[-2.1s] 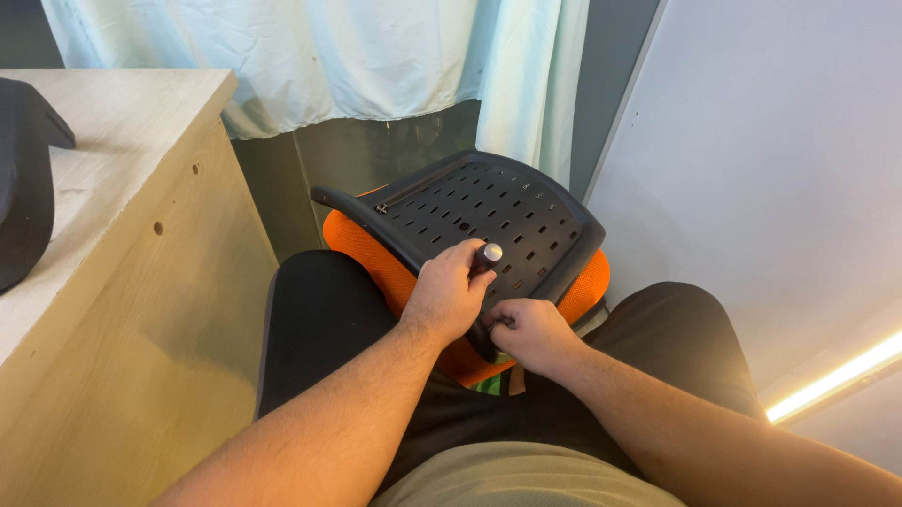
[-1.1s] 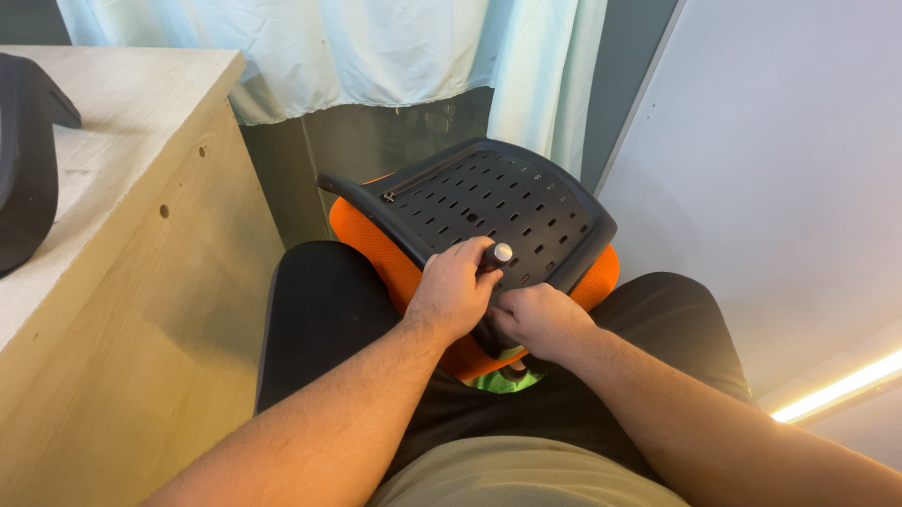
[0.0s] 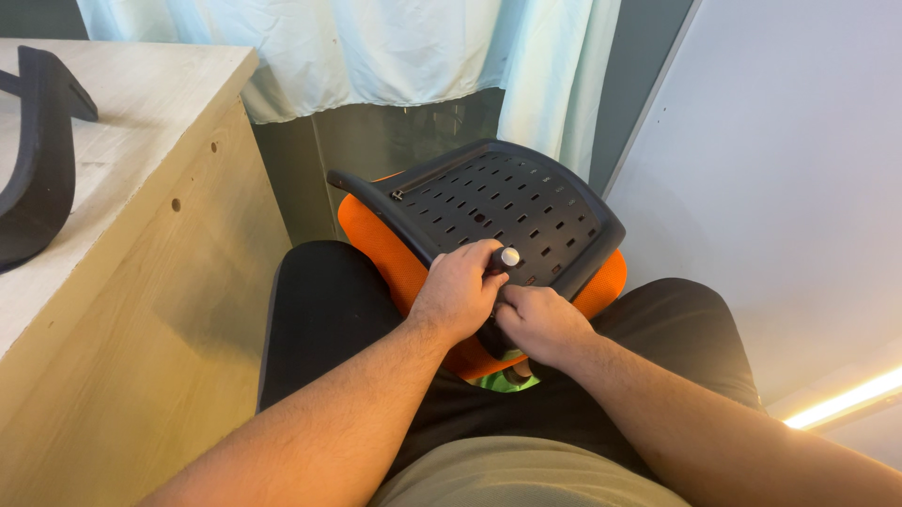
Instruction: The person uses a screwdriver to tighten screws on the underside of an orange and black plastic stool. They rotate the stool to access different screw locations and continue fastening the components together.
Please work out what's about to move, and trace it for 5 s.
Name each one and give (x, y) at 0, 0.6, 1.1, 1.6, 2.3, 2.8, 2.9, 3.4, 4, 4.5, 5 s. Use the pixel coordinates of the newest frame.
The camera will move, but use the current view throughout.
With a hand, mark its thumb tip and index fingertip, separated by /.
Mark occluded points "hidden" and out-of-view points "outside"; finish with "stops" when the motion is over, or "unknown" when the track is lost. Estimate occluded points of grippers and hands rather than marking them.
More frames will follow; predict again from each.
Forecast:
red and black screwdriver: (500, 262) (508, 261) (549, 255) (547, 250) (531, 245) (524, 248) stops
left hand: (504, 274)/(500, 260) (497, 287)/(507, 249) (500, 323)/(488, 315) (496, 323)/(486, 321) (502, 332)/(482, 323) (493, 324)/(497, 325) (521, 311)/(506, 293) (523, 262)/(526, 259) (514, 265)/(518, 263) (513, 266)/(520, 264) (520, 273)/(518, 262)
right hand: (502, 306)/(505, 316) (505, 273)/(505, 245) (570, 225)/(585, 192) (564, 215)/(571, 185) (547, 215)/(548, 184) (535, 218)/(534, 187) (542, 209)/(530, 182) (565, 197)/(541, 182) (564, 201)/(535, 192) (562, 202)/(534, 201) (552, 197)/(542, 196)

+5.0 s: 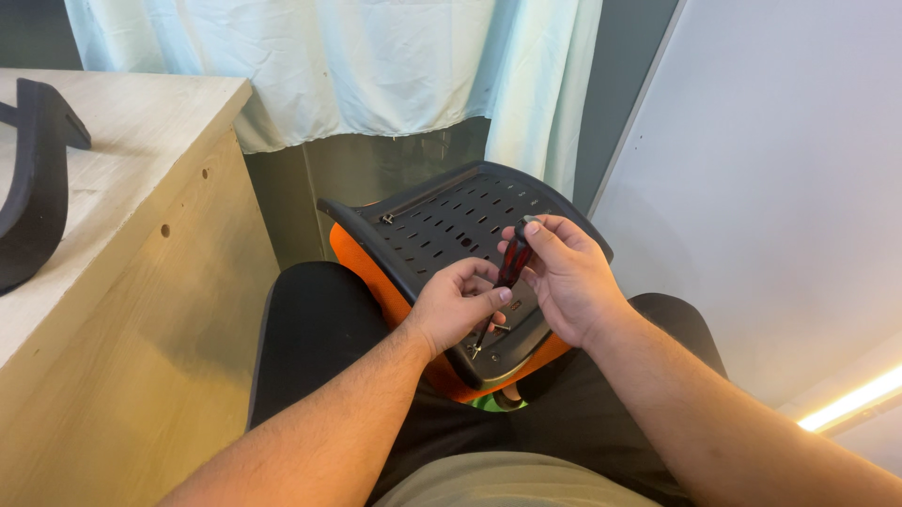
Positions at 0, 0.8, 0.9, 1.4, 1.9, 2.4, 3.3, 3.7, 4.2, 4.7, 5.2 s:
right hand: (534, 220)/(525, 219) (551, 225)/(528, 213) (544, 226)/(526, 213) (554, 224)/(529, 216) (544, 228)/(534, 223) (541, 224)/(538, 223) (539, 220)/(531, 219) (557, 223)/(527, 219) (537, 218)/(519, 217) (529, 218)/(522, 220) (538, 219)/(525, 226)

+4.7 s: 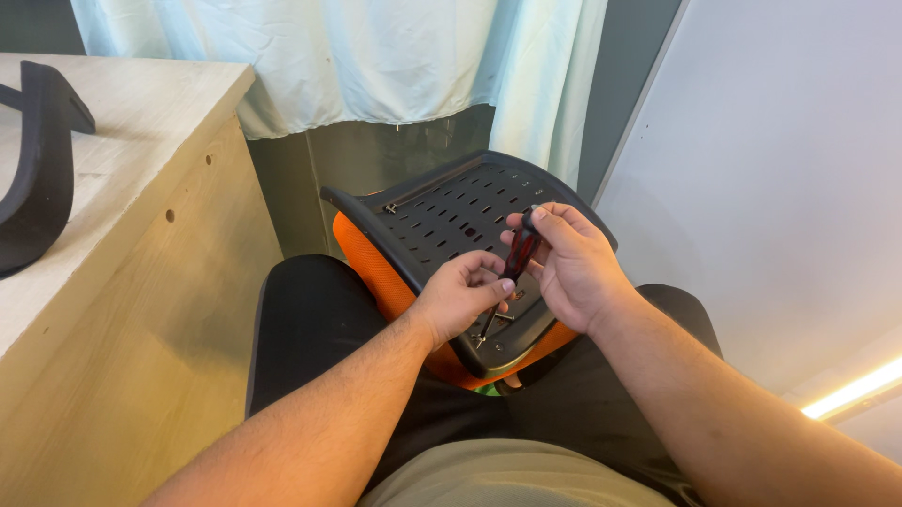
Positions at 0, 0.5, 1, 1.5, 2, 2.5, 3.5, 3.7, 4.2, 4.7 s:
right hand: (540, 207)/(533, 209) (549, 209)/(535, 216) (555, 214)/(532, 205) (539, 217)/(528, 206) (534, 204)/(531, 205) (551, 211)/(528, 211) (562, 217)/(530, 212) (545, 218)/(537, 218) stops

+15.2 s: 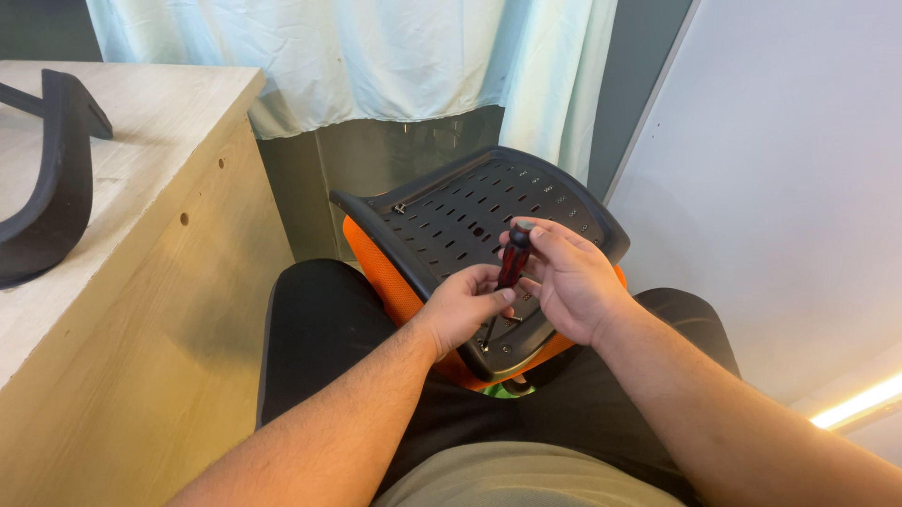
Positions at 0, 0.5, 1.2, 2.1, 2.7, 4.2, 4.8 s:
right hand: (538, 231)/(519, 224) (543, 233)/(517, 229) (530, 233)/(525, 229) (542, 230)/(523, 230) (536, 228)/(525, 237) (529, 235)/(520, 235) (559, 219)/(521, 232)

